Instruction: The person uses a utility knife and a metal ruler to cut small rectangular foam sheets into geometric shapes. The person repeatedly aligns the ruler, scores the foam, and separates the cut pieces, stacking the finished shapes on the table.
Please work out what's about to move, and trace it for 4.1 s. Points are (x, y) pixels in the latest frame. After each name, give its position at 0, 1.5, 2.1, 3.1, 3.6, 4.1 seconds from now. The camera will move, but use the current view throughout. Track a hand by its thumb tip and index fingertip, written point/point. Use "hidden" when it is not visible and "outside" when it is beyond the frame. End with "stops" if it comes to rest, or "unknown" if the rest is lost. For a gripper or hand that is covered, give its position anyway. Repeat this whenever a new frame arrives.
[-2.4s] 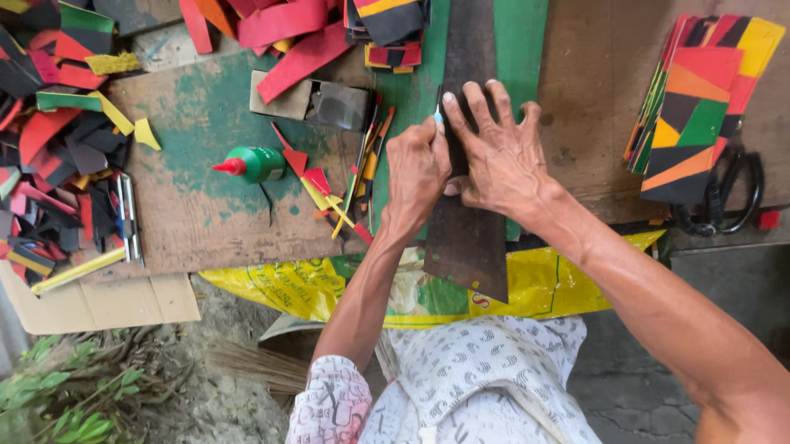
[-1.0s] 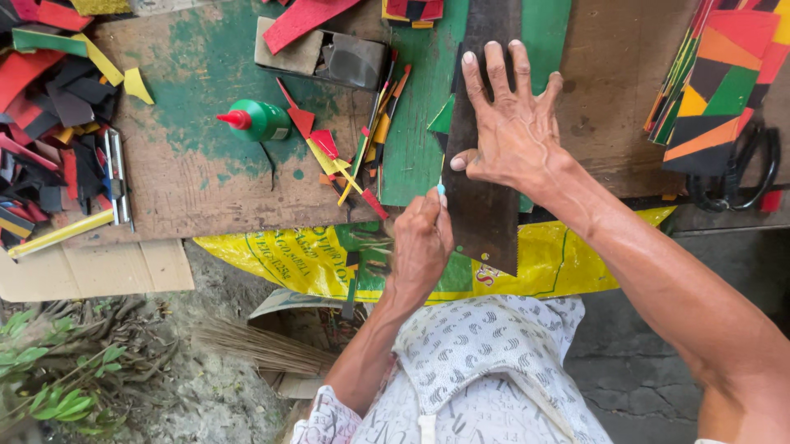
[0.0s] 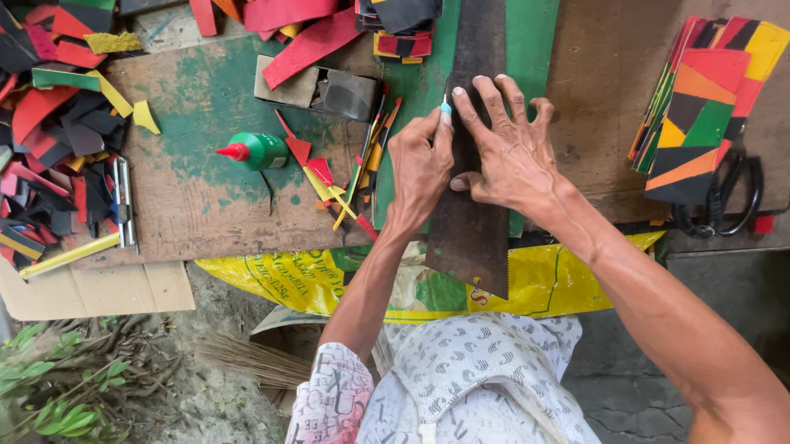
blue-handled utility knife: (446, 111) (439, 187) (438, 197) (399, 139) (406, 252) (339, 244)
dark tapered metal saw blade: (475, 117) (475, 117) (475, 117) (475, 117) (475, 117) (410, 124)
left hand: (448, 115)/(448, 105) (438, 202)/(440, 199) (437, 221)/(437, 215) (407, 140)/(401, 151) (431, 244)/(420, 251) (354, 234)/(364, 224)
right hand: (459, 187)/(460, 96) (460, 185)/(461, 96) (458, 187)/(448, 101) (451, 185)/(468, 86) (449, 186)/(471, 88) (480, 140)/(496, 52)

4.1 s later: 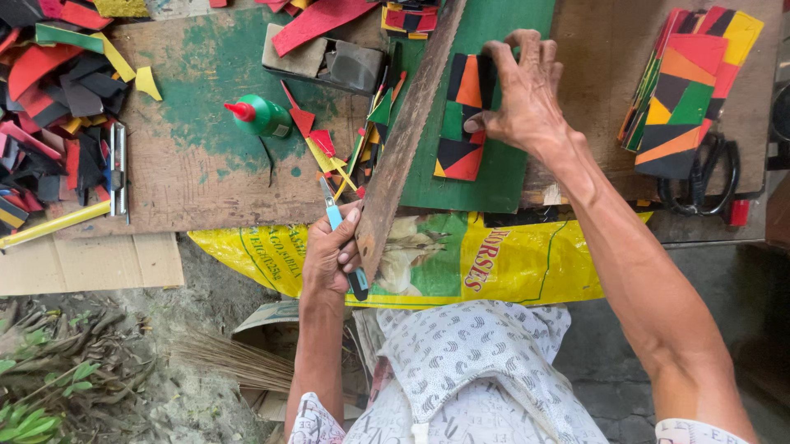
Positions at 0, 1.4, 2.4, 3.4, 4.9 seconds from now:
blue-handled utility knife: (337, 224) (383, 216) (391, 219) (341, 218) (404, 255)
dark tapered metal saw blade: (413, 109) (486, 103) (479, 115) (418, 108) (478, 123)
patchwork foam sheet with orange triangle: (467, 117) (736, 118) (702, 98) stops
patchwork foam sheet with yellow stripe: hidden outside outside (441, 127) (441, 127)
left hand: (353, 215)/(363, 208) (407, 209)/(407, 205) (414, 217)/(413, 215) (355, 207)/(363, 200) (425, 246)/(430, 242)
right hand: (475, 134)/(492, 52) (715, 65)/(779, 19) outside (492, 139)/(511, 85) (514, 108)/(526, 74)

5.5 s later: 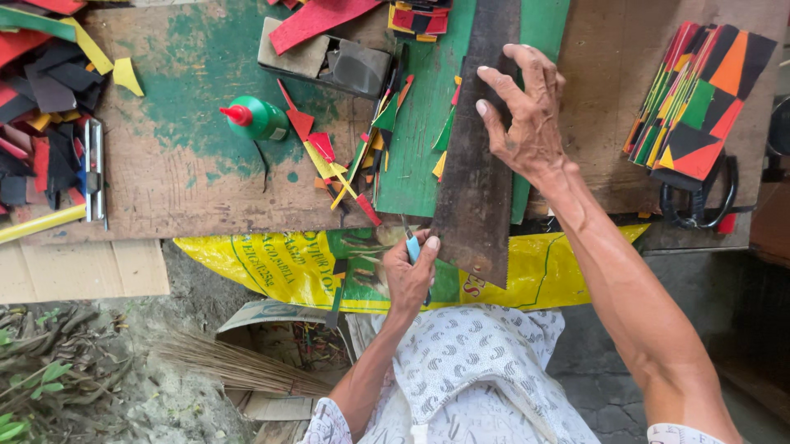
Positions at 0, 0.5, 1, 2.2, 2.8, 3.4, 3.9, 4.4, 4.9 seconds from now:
blue-handled utility knife: (413, 249) (417, 238) (417, 238) (416, 235) (416, 235) (414, 234) (416, 230) (412, 227) (363, 232)
left hand: (433, 237)/(436, 233) (437, 226)/(439, 230) (438, 225)/(440, 232) (435, 222)/(439, 235) (435, 221)/(439, 240) (434, 218)/(435, 243) (435, 215)/(432, 245) (432, 213)/(426, 242) (383, 219)/(384, 211)
right hand: (482, 104)/(485, 71) (475, 109)/(483, 75) (474, 107)/(481, 72) (474, 105)/(482, 66) (474, 106)/(480, 68) (474, 107)/(479, 66) (472, 104)/(477, 63) (458, 166)/(475, 58) (460, 154)/(480, 60)

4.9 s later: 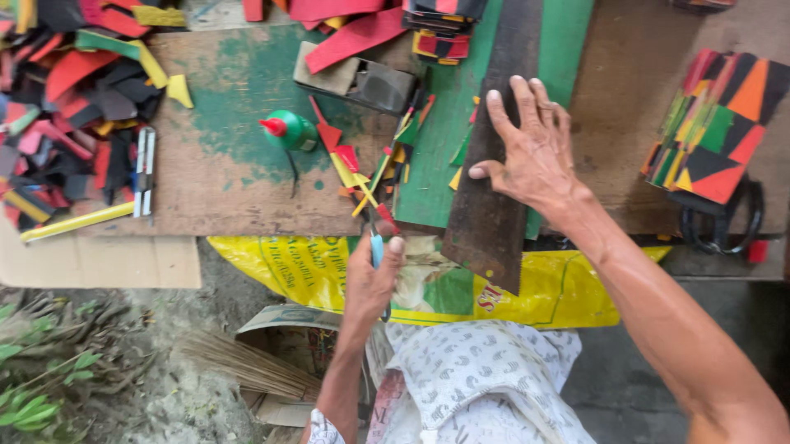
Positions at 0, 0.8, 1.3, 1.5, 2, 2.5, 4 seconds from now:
blue-handled utility knife: (377, 249) (347, 134) (366, 144) (369, 142) (348, 122) (349, 130) (365, 140)
left hand: (396, 238)/(398, 231) (360, 132)/(359, 126) (365, 131)/(363, 126) (362, 129)/(363, 130) (362, 129)/(364, 131) (363, 131)/(360, 125) (363, 127)/(372, 152)
right hand: (471, 180)/(492, 96) (468, 196)/(485, 103) (466, 195)/(484, 102) unknown

